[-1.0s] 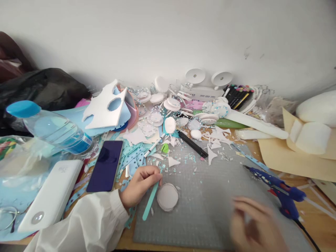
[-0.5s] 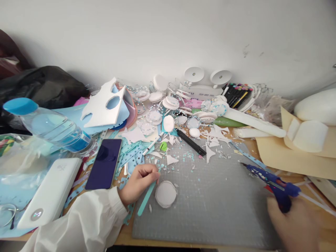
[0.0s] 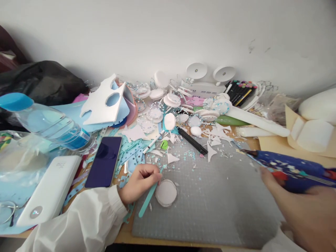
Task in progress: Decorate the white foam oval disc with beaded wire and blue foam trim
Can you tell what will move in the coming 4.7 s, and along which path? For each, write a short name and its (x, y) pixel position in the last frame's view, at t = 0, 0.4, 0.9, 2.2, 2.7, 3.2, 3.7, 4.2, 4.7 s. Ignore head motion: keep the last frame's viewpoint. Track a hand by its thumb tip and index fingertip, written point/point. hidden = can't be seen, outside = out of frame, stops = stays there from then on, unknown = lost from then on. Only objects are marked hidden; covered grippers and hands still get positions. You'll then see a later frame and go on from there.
blue hot glue gun: (219, 169) (203, 165) (200, 167) (209, 164) (256, 178) stops
teal tweezers: (150, 194) (151, 192) (153, 196) (153, 195) (154, 195) (155, 195) (156, 190) (221, 159) (213, 164)
white foam disc with wire loops: (166, 193) (166, 193) (166, 193) (166, 193) (166, 193) (166, 193) (166, 193) (167, 193) (166, 177)
left hand: (164, 174)/(155, 186) (164, 173)/(155, 185) (165, 178)/(155, 188) (167, 178)/(156, 188) (165, 176)/(159, 188) (162, 173)/(160, 185) (162, 167)/(157, 178) (167, 221)/(180, 181) (168, 193)/(169, 163)

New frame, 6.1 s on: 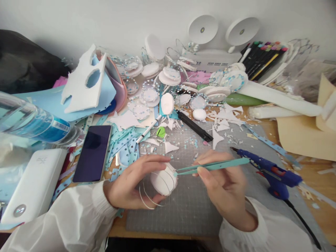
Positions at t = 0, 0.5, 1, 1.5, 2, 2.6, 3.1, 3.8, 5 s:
teal tweezers: (214, 166) (211, 167) (202, 161) (198, 160) (198, 161) (229, 142) (215, 148) (212, 147) (194, 163)
white foam disc with wire loops: (164, 179) (164, 178) (163, 178) (163, 181) (162, 182) (163, 179) (161, 179) (164, 180) (166, 192)
left hand: (162, 196)/(168, 168) (163, 195)/(168, 170) (164, 195)/(167, 171) (165, 199)/(168, 172) (164, 205)/(167, 169) (160, 198)/(167, 165) (160, 195)/(166, 163) (163, 197)/(169, 166) (163, 173)/(166, 167)
right hand: (199, 165)/(198, 168) (196, 167)/(195, 169) (191, 163)/(193, 163) (191, 160)/(192, 164) (193, 162)/(192, 163) (213, 140)/(216, 141) (204, 144)/(202, 146) (203, 145)/(202, 148) (188, 164)/(192, 165)

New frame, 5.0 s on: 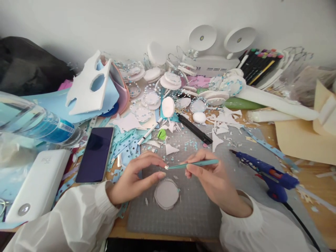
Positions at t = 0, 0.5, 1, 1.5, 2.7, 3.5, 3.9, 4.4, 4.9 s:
blue hot glue gun: (271, 174) (271, 174) (271, 174) (271, 174) (271, 174) (271, 174) (271, 174) (317, 176) (205, 156)
teal tweezers: (194, 165) (197, 164) (195, 163) (198, 160) (197, 165) (149, 198) (138, 196) stops
left hand: (164, 174)/(167, 168) (158, 165)/(160, 167) (156, 163)/(160, 165) (156, 164)/(160, 166) (162, 170)/(164, 173) (156, 172)/(151, 190) (154, 171)/(147, 190) (155, 171)/(146, 188) (157, 173)/(147, 189)
right hand: (188, 166)/(192, 166) (184, 163)/(186, 163) (187, 165)/(187, 163) (191, 162)/(192, 162) (187, 164)/(196, 165) (186, 203)/(174, 201) (261, 196)/(272, 191) (269, 176)/(285, 189) (200, 163)/(208, 175)

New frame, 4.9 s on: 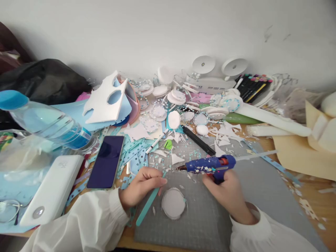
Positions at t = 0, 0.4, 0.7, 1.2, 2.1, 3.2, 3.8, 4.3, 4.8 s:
blue hot glue gun: (211, 165) (209, 168) (208, 170) (209, 171) (212, 169) (268, 186) stops
teal tweezers: (150, 200) (151, 203) (151, 205) (152, 205) (151, 205) (154, 202) (166, 199) (226, 162) (221, 175)
white foam disc with wire loops: (173, 203) (173, 203) (173, 203) (173, 203) (173, 203) (173, 203) (173, 203) (173, 203) (177, 192)
left hand: (167, 180)/(156, 196) (169, 183)/(159, 200) (170, 184)/(159, 201) (170, 184)/(159, 201) (170, 184)/(159, 201) (167, 178)/(163, 194) (166, 170)/(150, 186) (175, 227)/(182, 189) (177, 205)/(182, 177)
right hand: (205, 172)/(214, 184) (205, 176)/(216, 191) (204, 177)/(214, 190) (205, 178)/(213, 189) (209, 173)/(208, 173) (261, 225)/(271, 234) (169, 194)/(163, 191) (214, 162)/(220, 162) (209, 176)/(214, 175)

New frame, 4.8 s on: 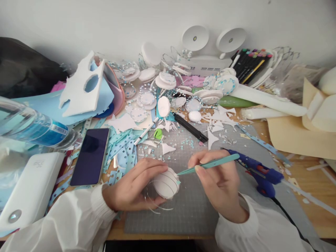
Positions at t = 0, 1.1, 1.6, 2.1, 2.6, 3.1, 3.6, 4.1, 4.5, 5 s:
teal tweezers: (210, 165) (213, 182) (203, 166) (197, 160) (202, 152) (206, 152) (206, 151) (200, 151) (202, 152) (191, 173)
white foam disc with wire loops: (166, 183) (166, 183) (166, 183) (165, 182) (163, 183) (161, 183) (164, 192) (166, 201) stops
left hand: (165, 197)/(169, 169) (165, 196)/(169, 169) (165, 196)/(168, 170) (164, 193)/(167, 168) (164, 198)/(164, 165) (161, 197)/(161, 167) (164, 208)/(169, 177) (165, 235)/(177, 183) (149, 170)/(163, 163) (157, 169)/(159, 164)
right hand: (197, 166)/(202, 165) (193, 176)/(196, 181) (191, 167)/(195, 164) (188, 162)/(191, 161) (199, 150)/(200, 150) (193, 150)/(193, 151) (197, 148)/(196, 151) (192, 149)/(191, 151) (192, 148)/(193, 152) (182, 174)/(189, 178)

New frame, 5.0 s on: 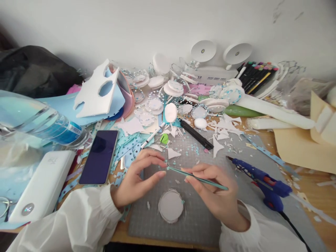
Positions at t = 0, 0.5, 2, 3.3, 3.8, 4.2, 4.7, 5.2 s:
blue hot glue gun: (267, 182) (267, 182) (267, 182) (285, 178) (203, 166) (207, 172) stops
teal tweezers: (198, 178) (198, 181) (176, 192) (141, 197) (141, 197) (141, 201) stops
left hand: (165, 172)/(166, 168) (164, 172)/(166, 173) (162, 174)/(164, 185) (161, 175)/(149, 191) (162, 175)/(148, 191) (165, 179)/(148, 197) (165, 181)/(147, 199) (165, 182)/(147, 199)
right hand: (189, 179)/(196, 183) (187, 181)/(196, 184) (176, 187)/(168, 196) (263, 180)/(271, 193) (197, 171)/(203, 181) (201, 178)/(202, 176) stops

